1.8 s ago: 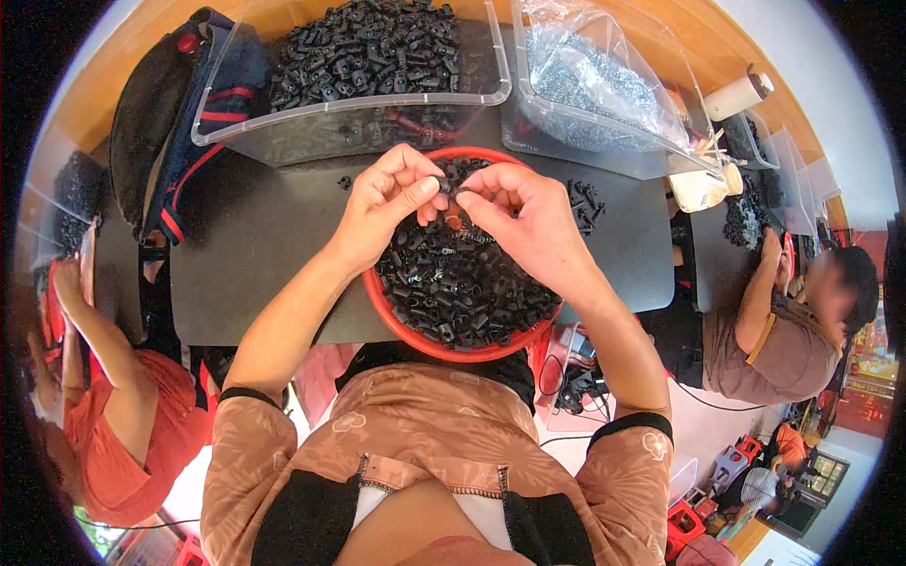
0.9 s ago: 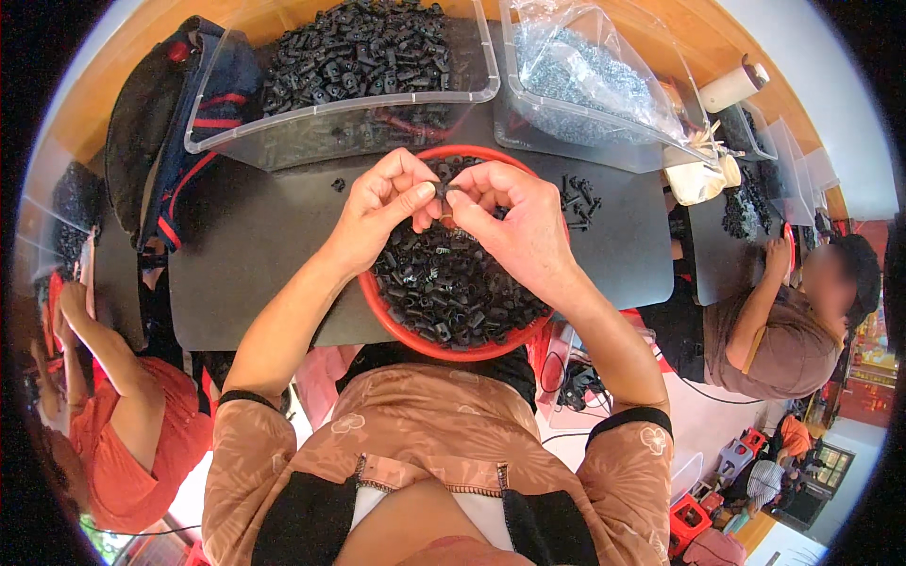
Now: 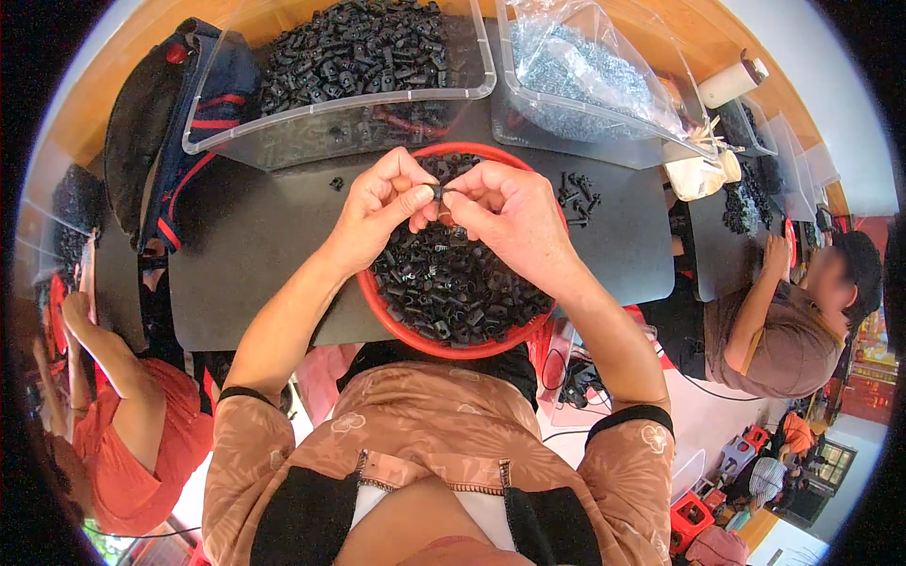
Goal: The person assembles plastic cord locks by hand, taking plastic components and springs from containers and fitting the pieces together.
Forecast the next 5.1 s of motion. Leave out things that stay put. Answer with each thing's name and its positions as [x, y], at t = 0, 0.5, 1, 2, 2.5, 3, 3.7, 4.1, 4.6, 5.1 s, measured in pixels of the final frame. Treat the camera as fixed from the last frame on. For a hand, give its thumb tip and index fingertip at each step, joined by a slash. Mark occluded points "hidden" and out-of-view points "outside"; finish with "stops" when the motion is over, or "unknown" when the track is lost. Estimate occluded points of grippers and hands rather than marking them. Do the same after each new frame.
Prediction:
black plastic cord lock plunger: [337, 184] [337, 184] [337, 184] hidden hidden hidden [381, 158] [373, 155] [378, 159] [383, 167]
left hand: [428, 189]/[426, 187] [430, 199]/[425, 201] [434, 206]/[431, 206] [343, 171]/[336, 164] [334, 182]/[341, 173] [378, 186]/[382, 172] [384, 168]/[393, 153] [374, 161]/[392, 148] [371, 159]/[390, 151] [386, 177]/[393, 157]
right hand: [451, 206]/[454, 200] [450, 211]/[457, 213] [453, 214]/[453, 213] [491, 177]/[494, 171] [467, 207]/[472, 200] [469, 204]/[475, 195] [424, 191]/[425, 189] [411, 204]/[421, 198] [422, 207]/[429, 203] [430, 199]/[434, 196]

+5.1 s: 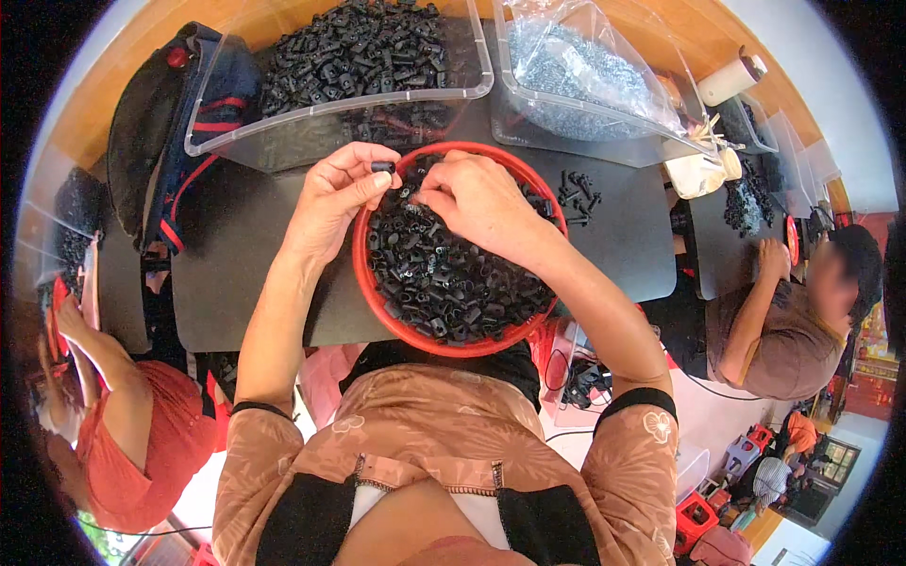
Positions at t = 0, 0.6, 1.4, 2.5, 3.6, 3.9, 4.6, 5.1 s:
black plastic cord lock plunger: [382, 167] [388, 170] [390, 167] [398, 171] [398, 173] [398, 175] [401, 181] [397, 184]
small metal coil spring: [413, 204] hidden hidden [405, 178] [404, 180] [407, 177] [407, 191] [404, 192]
left hand: [386, 177]/[392, 158] [389, 174]/[396, 163] [386, 168]/[398, 161] [397, 180]/[408, 167] [398, 187]/[404, 170] stops
right hand: [430, 199]/[434, 197] [425, 208]/[427, 205] [440, 189]/[426, 180] [412, 171]/[411, 203] [408, 182]/[413, 215] [413, 183]/[422, 212] [417, 191]/[429, 223] [416, 190]/[432, 222]

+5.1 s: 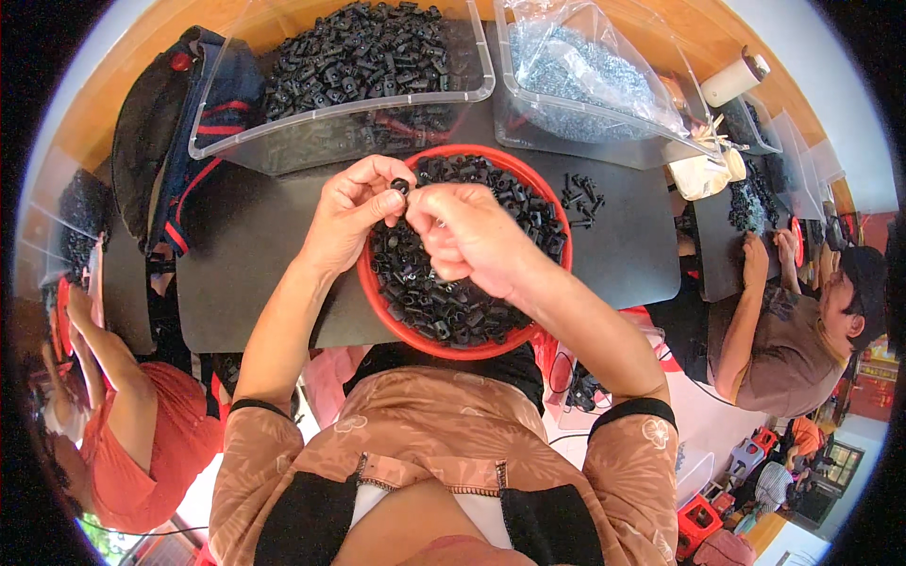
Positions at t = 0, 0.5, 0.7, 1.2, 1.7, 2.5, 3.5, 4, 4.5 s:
small metal coil spring: [406, 195] [489, 195] [473, 185] [442, 209] [440, 206] [428, 194] [429, 199] [429, 202] hidden
left hand: [401, 192]/[406, 179] [403, 192]/[409, 187] [421, 212]/[424, 196] [428, 217]/[436, 195] [425, 214]/[428, 198] [417, 200]/[419, 199] [428, 210]/[426, 217] [422, 204]/[421, 210] [428, 218]/[425, 227]
right hand: [419, 194]/[434, 225] [489, 164]/[456, 183] [478, 181]/[449, 165] [440, 212]/[430, 166] [461, 191]/[450, 200] [474, 211]/[477, 195] [445, 219]/[456, 215] [474, 219]/[480, 204] [445, 228]/[443, 211]

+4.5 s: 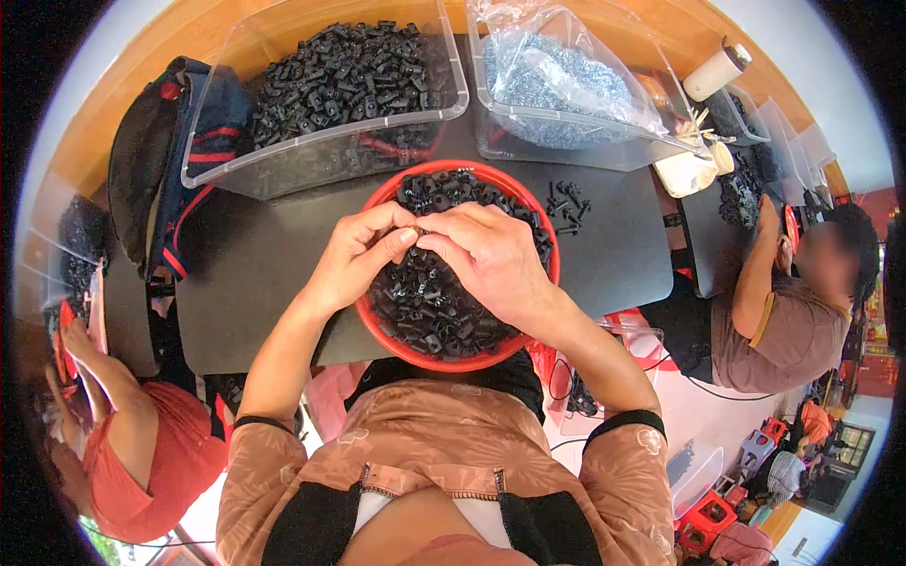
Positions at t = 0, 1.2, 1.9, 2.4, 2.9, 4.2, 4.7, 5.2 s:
left hand: [414, 234]/[412, 242] [405, 222]/[411, 177] [402, 217]/[416, 203] [404, 225]/[419, 208] [405, 221]/[412, 210] [407, 225]/[417, 211] [407, 226]/[419, 212] [400, 228]/[415, 213]
right hand: [431, 243]/[428, 226] [442, 224]/[434, 212] [440, 225]/[436, 212] [435, 232]/[432, 222] [434, 236]/[431, 222] [445, 220]/[442, 198] [436, 228]/[434, 196] [422, 224]/[424, 202]

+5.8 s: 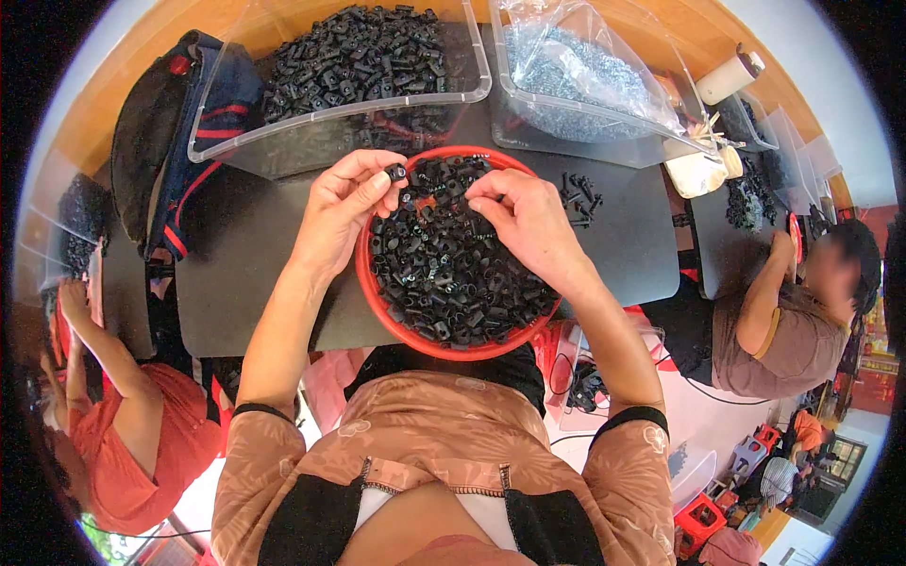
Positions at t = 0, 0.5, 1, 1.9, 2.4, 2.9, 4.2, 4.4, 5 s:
black plastic cord lock plunger: [396, 173] [410, 185] [409, 184] [411, 187] [415, 191] [420, 197] [427, 203] stops
black plastic cord lock housing: hidden hidden hidden [448, 197] [435, 195] [430, 197] [434, 200] stops
left hand: [385, 176]/[398, 161] [398, 187]/[412, 175] [399, 185]/[412, 175] [400, 187]/[412, 177] [406, 189]/[416, 181] [412, 198]/[416, 191] [421, 205]/[423, 200] [422, 209]/[423, 202] [423, 211]/[418, 208]
right hand: [479, 204]/[478, 197] [457, 209]/[452, 195] [440, 211]/[454, 202] [449, 209]/[454, 202] [449, 200]/[433, 185] [444, 201]/[431, 186] [447, 205]/[438, 177] [447, 204]/[438, 181] [445, 202]/[441, 198]

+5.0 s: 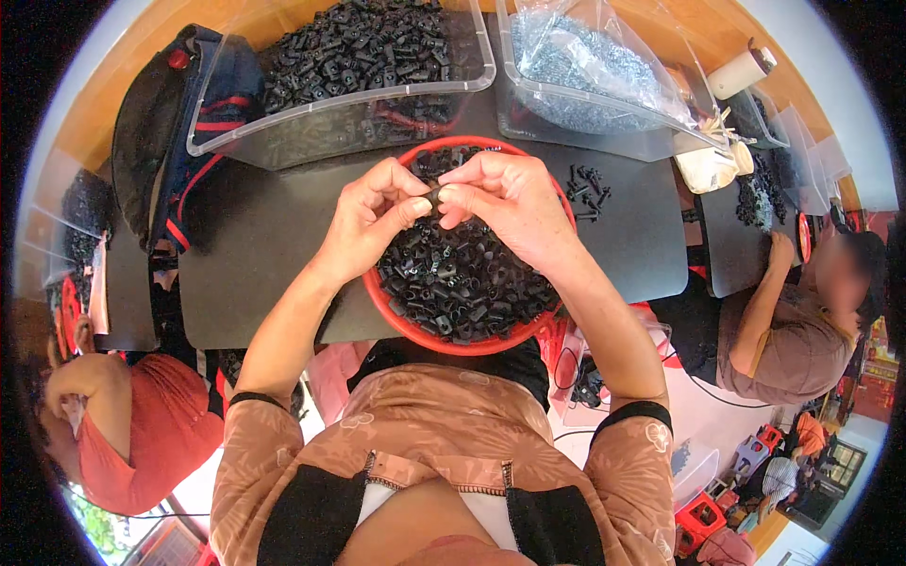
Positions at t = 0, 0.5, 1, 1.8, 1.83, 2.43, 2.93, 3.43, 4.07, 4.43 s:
black plastic cord lock plunger: [430, 198] [406, 170] [407, 171] [416, 195] [416, 195] [418, 194] stops
black plastic cord lock housing: hidden hidden hidden [424, 164] [422, 164] [418, 182] [427, 190] stops
left hand: [425, 202]/[420, 199] [401, 172]/[400, 170] [400, 171]/[401, 169] [406, 180]/[415, 179] [405, 179]/[416, 179] [410, 190]/[417, 188] [425, 204]/[422, 196] [419, 197]/[415, 189] unknown
right hand: [447, 193]/[444, 189] [514, 188]/[513, 186] [470, 193]/[471, 191] [440, 185]/[447, 171] [434, 187]/[443, 171] [433, 197]/[428, 183] [444, 196]/[441, 189] stops

